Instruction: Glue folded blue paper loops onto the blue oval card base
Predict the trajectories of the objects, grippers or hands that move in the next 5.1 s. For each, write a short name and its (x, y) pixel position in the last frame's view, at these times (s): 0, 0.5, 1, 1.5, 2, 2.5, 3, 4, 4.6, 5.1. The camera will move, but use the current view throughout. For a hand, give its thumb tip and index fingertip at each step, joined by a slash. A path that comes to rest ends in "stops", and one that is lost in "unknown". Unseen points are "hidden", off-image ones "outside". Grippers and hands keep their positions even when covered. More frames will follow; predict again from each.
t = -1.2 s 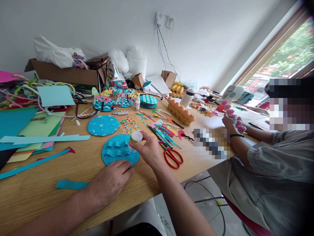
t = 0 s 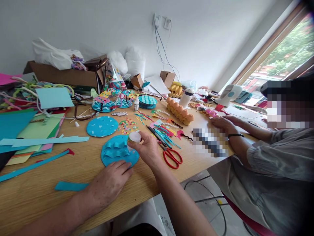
glue bottle with yellow-green label: (134, 139) (134, 139) (134, 141) (134, 139) (134, 141) (135, 141) (135, 140) (134, 140) (134, 139) (141, 137)
right hand: (128, 142)/(132, 142) (128, 142)/(133, 143) (128, 143)/(132, 143) (128, 143)/(132, 143) (128, 144)/(132, 143) (128, 144)/(132, 143) (128, 143)/(132, 144) (128, 141)/(132, 144) (127, 142)/(132, 143) (135, 140)/(139, 139)

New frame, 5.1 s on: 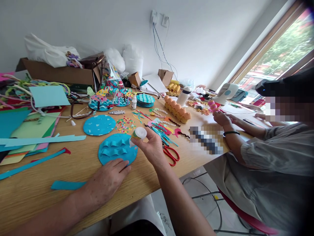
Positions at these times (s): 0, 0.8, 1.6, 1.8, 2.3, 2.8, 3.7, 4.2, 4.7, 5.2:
left hand: (118, 172)/(130, 168) (128, 167)/(134, 162) (127, 167)/(134, 160) (127, 167)/(134, 160) (127, 167)/(134, 161) (127, 168)/(134, 161) (126, 168)/(134, 161) (127, 167)/(134, 160) (127, 167)/(134, 161) (125, 169)/(132, 163)
right hand: (132, 138)/(136, 137) (137, 141)/(142, 140) stops

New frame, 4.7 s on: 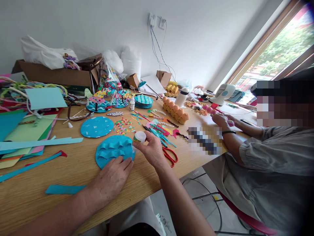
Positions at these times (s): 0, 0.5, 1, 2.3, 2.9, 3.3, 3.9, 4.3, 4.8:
glue bottle with yellow-green label: (139, 139) (140, 139) (140, 140) (129, 140) (129, 141) (130, 140) (130, 140) (129, 141) (145, 139)
left hand: (125, 170)/(132, 163) (122, 171)/(130, 165) (123, 171)/(131, 166) (120, 173)/(129, 167) stops
right hand: (132, 142)/(137, 141) (134, 142)/(138, 141) (134, 143)/(137, 141) (123, 143)/(127, 142) (122, 145)/(126, 143) (122, 145)/(127, 143) (123, 145)/(127, 142) (123, 145)/(127, 143) (145, 137)/(147, 136)

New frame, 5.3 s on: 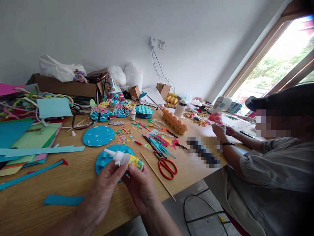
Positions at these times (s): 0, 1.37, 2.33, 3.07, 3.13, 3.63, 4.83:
glue bottle with yellow-green label: (127, 159) (146, 126) stops
short blue paper strip: (64, 200) (64, 200) (64, 200) (71, 198) (72, 197) (108, 196) (147, 162)
left hand: (128, 162)/(131, 156) (102, 171)/(108, 169) (65, 187)/(78, 177) (56, 195)/(56, 200) (60, 194)/(59, 199) (101, 195)/(111, 182) (140, 163)/(133, 161)
right hand: (131, 164)/(131, 157) (145, 132)/(145, 128) (130, 174)/(128, 175) (97, 203)/(97, 203) (101, 203)/(100, 204) (129, 197)/(127, 200) (143, 179)/(139, 170)

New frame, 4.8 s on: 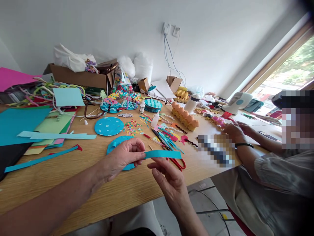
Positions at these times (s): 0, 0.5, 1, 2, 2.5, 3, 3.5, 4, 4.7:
short blue paper strip: (159, 154) (150, 152) (159, 146) (164, 145) (157, 143) (155, 140) stops
left hand: (151, 154)/(143, 152) (151, 152)/(143, 150) (150, 149)/(143, 147) (137, 146)/(137, 147) (125, 148)/(130, 153) (127, 148)/(132, 153) (127, 147)/(134, 151) (127, 149)/(134, 153) (130, 149)/(136, 152)
right hand: (153, 170)/(149, 161) (150, 175)/(155, 152) (151, 170)/(150, 152) (146, 151)/(142, 148) (143, 151)/(137, 149) (142, 151)/(136, 148) stops

